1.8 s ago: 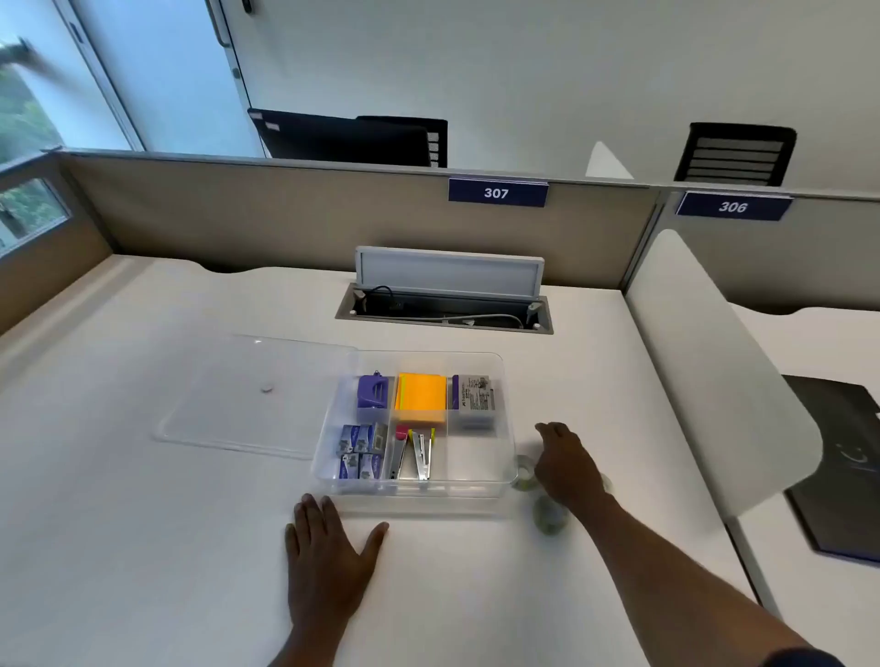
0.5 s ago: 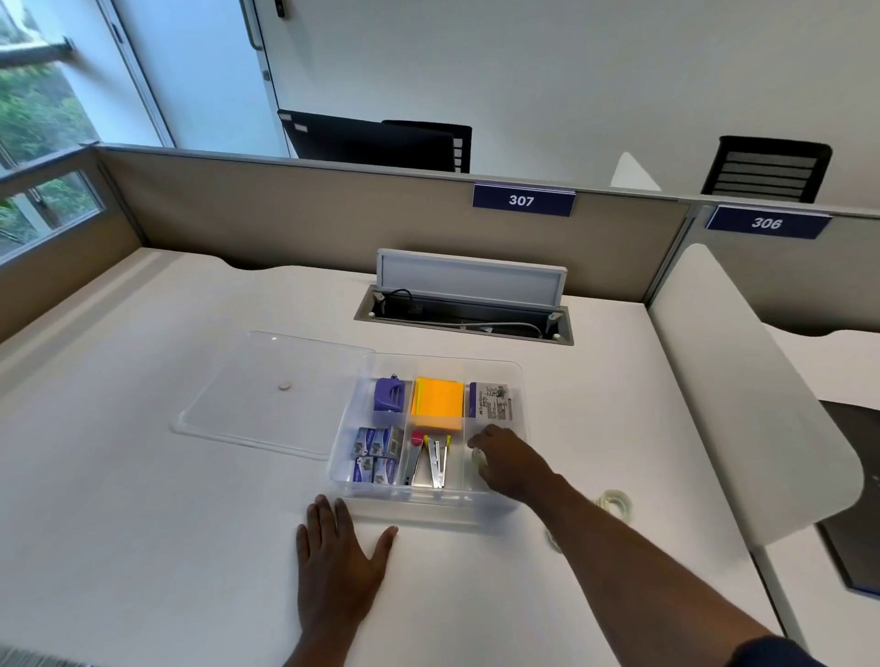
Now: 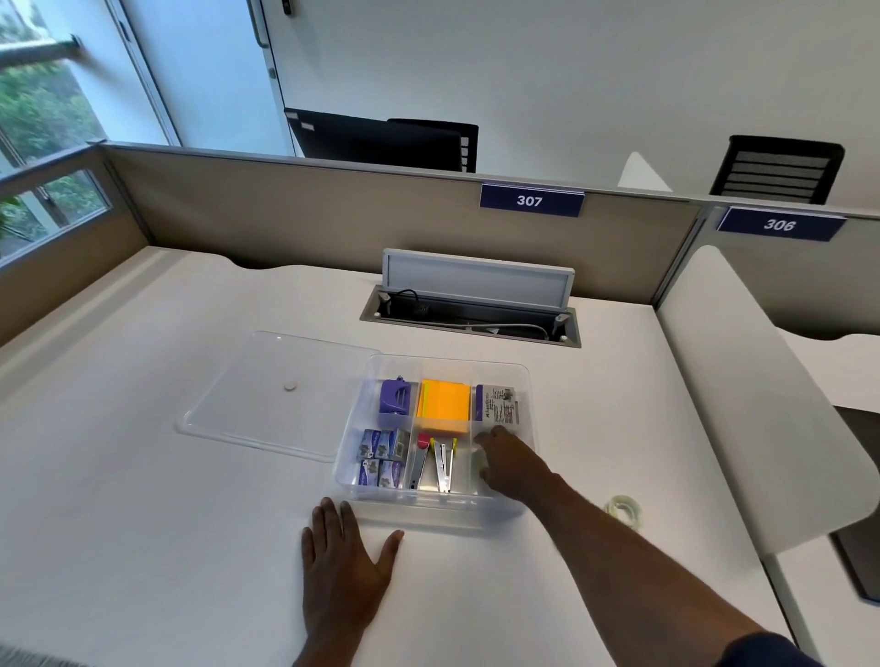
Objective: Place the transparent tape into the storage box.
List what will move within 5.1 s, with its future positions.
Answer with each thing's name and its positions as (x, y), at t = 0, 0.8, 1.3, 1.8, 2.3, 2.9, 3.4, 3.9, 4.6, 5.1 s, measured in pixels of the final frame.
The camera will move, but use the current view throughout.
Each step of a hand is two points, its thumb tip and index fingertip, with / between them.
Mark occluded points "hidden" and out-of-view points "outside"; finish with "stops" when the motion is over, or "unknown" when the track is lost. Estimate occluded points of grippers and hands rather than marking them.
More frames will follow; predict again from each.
transparent tape roll: hidden (548, 480) (536, 415) hidden hidden (510, 457) stops
transparent tape roll: (572, 542) (572, 542) (572, 542) (572, 542) (572, 542) (572, 542) (524, 498) (486, 462) (489, 484) (489, 484)
right hand: (482, 463)/(476, 438) (542, 506)/(550, 478) (536, 428)/(537, 398) (508, 456)/(500, 430) (510, 442)/(502, 423) (554, 520)/(573, 496) (570, 470)/(573, 455) (494, 474)/(492, 456) (566, 428)/(571, 413) (618, 501)/(621, 499)

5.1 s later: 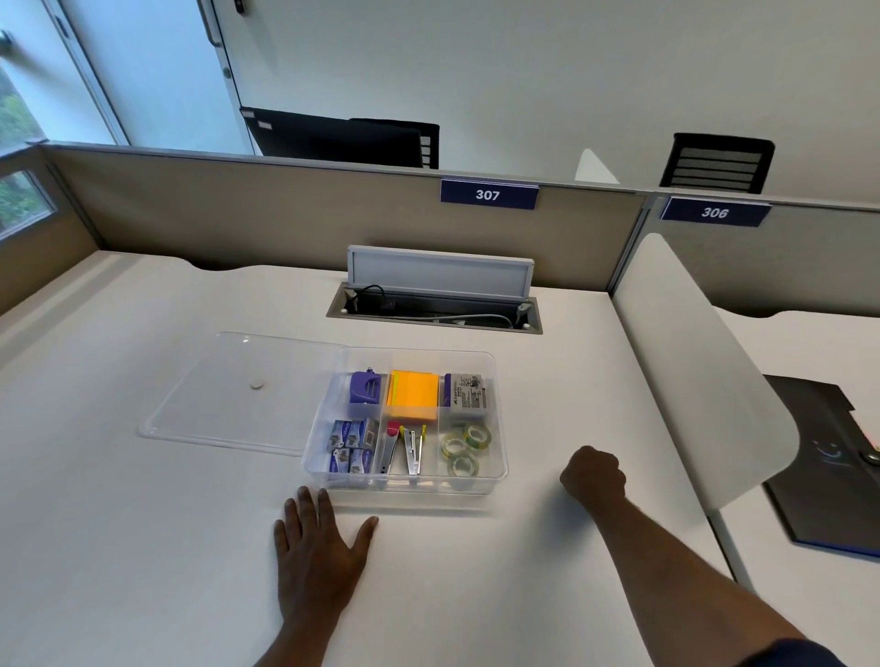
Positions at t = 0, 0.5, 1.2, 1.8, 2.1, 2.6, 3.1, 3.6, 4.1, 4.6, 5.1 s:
transparent tape roll: hidden (498, 402) (452, 442) (452, 441) (448, 438) (446, 442) (445, 439) (443, 435) hidden hidden hidden
right hand: (578, 472)/(581, 470) (497, 418)/(495, 396) (476, 458)/(462, 439) (464, 435)/(459, 426) (461, 442)/(457, 437) (459, 442)/(456, 436) (457, 437)/(450, 428) (459, 445)/(456, 443) (461, 432)/(455, 430) (464, 434)/(466, 422) (460, 445)/(449, 436)

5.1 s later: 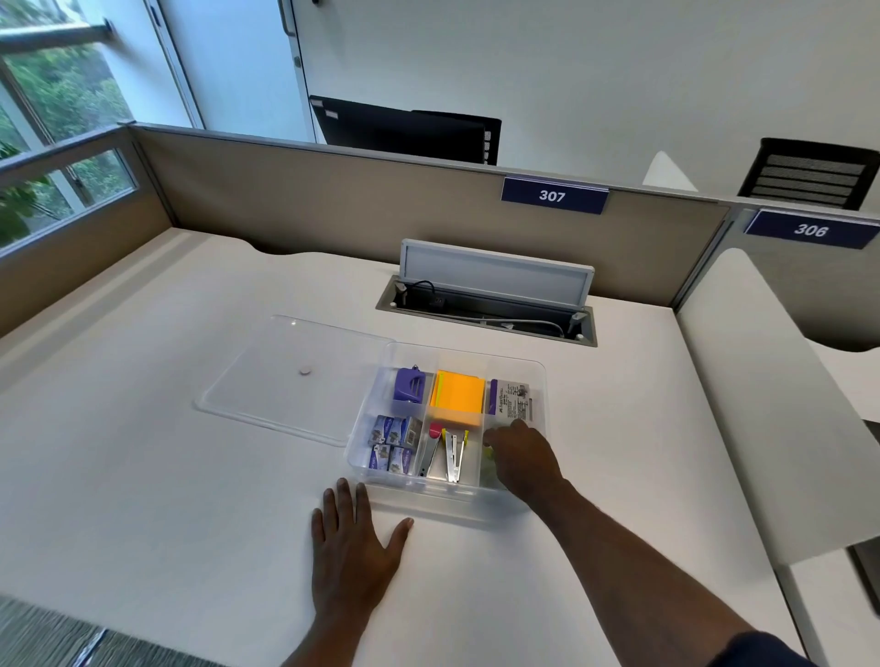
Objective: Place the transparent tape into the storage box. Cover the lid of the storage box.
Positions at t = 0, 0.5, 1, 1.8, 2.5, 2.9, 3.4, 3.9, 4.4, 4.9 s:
clear plastic box lid: (297, 378) (297, 378) (297, 378) (297, 378) (297, 378) (297, 378) (297, 378) (297, 378) (299, 378) (290, 318)
left hand: (403, 521)/(356, 486) (403, 520)/(356, 488) (403, 520)/(357, 491) (404, 520)/(357, 488) (403, 518)/(356, 488) (394, 513)/(358, 487) (285, 426)/(269, 422) (273, 395)/(240, 423) (272, 384)/(261, 409) (238, 316)/(236, 306)
right hand: (503, 457)/(493, 446) (493, 443)/(494, 432) (498, 437)/(507, 422) (484, 476)/(495, 453) (508, 462)/(507, 450) (503, 410)/(505, 408) (415, 336)/(416, 344) (356, 329)/(362, 329) (359, 342)/(367, 332) (359, 311)/(364, 314)

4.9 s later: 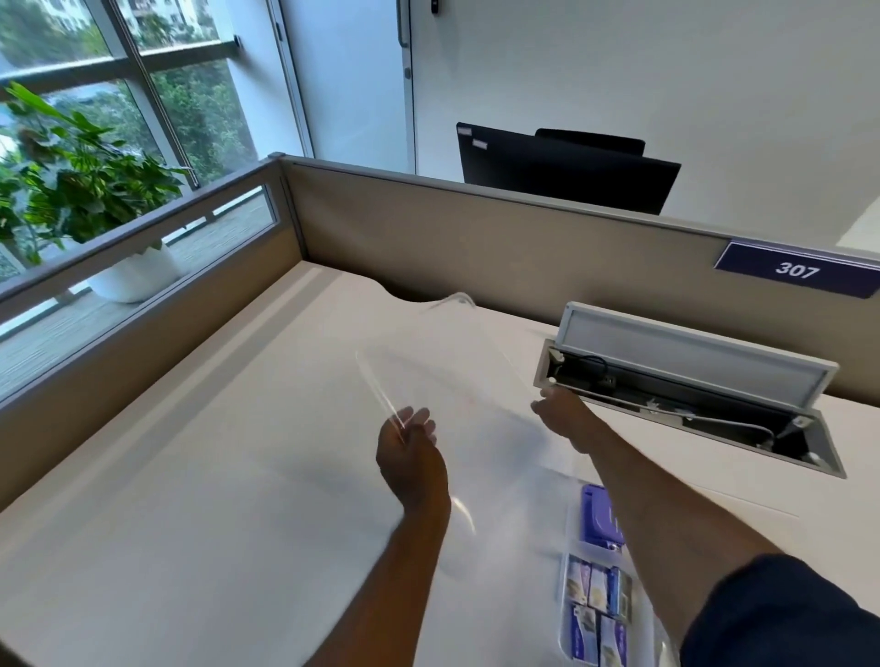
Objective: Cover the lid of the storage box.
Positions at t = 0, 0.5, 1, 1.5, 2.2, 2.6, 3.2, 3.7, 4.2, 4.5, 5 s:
clear plastic box lid: (461, 413) (601, 413) (711, 522) (691, 586) (694, 602) (697, 604) (693, 598) (693, 602) (704, 610) (702, 609) (693, 605)
clear compartment storage box: (646, 591) (646, 591) (646, 591) (646, 591) (646, 591) (646, 591) (646, 591) (646, 591) (646, 591) (646, 591) (666, 602)
left hand: (420, 422)/(417, 409) (606, 469)/(622, 442) (616, 480)/(568, 446) (579, 517)/(568, 496) (577, 542)/(571, 505) (576, 544)/(572, 508) (574, 547)/(569, 505) (587, 543)/(571, 499) (587, 554)/(572, 507) (588, 555)/(572, 507) (581, 503)/(568, 490)
right hand: (535, 404)/(536, 404) (737, 345)/(663, 368) (820, 507)/(798, 504) (816, 553)/(830, 558) (834, 590)/(836, 595) (837, 603)/(840, 602) (855, 605)/(834, 611) (852, 622)/(826, 615) outside outside (846, 586)/(840, 550)

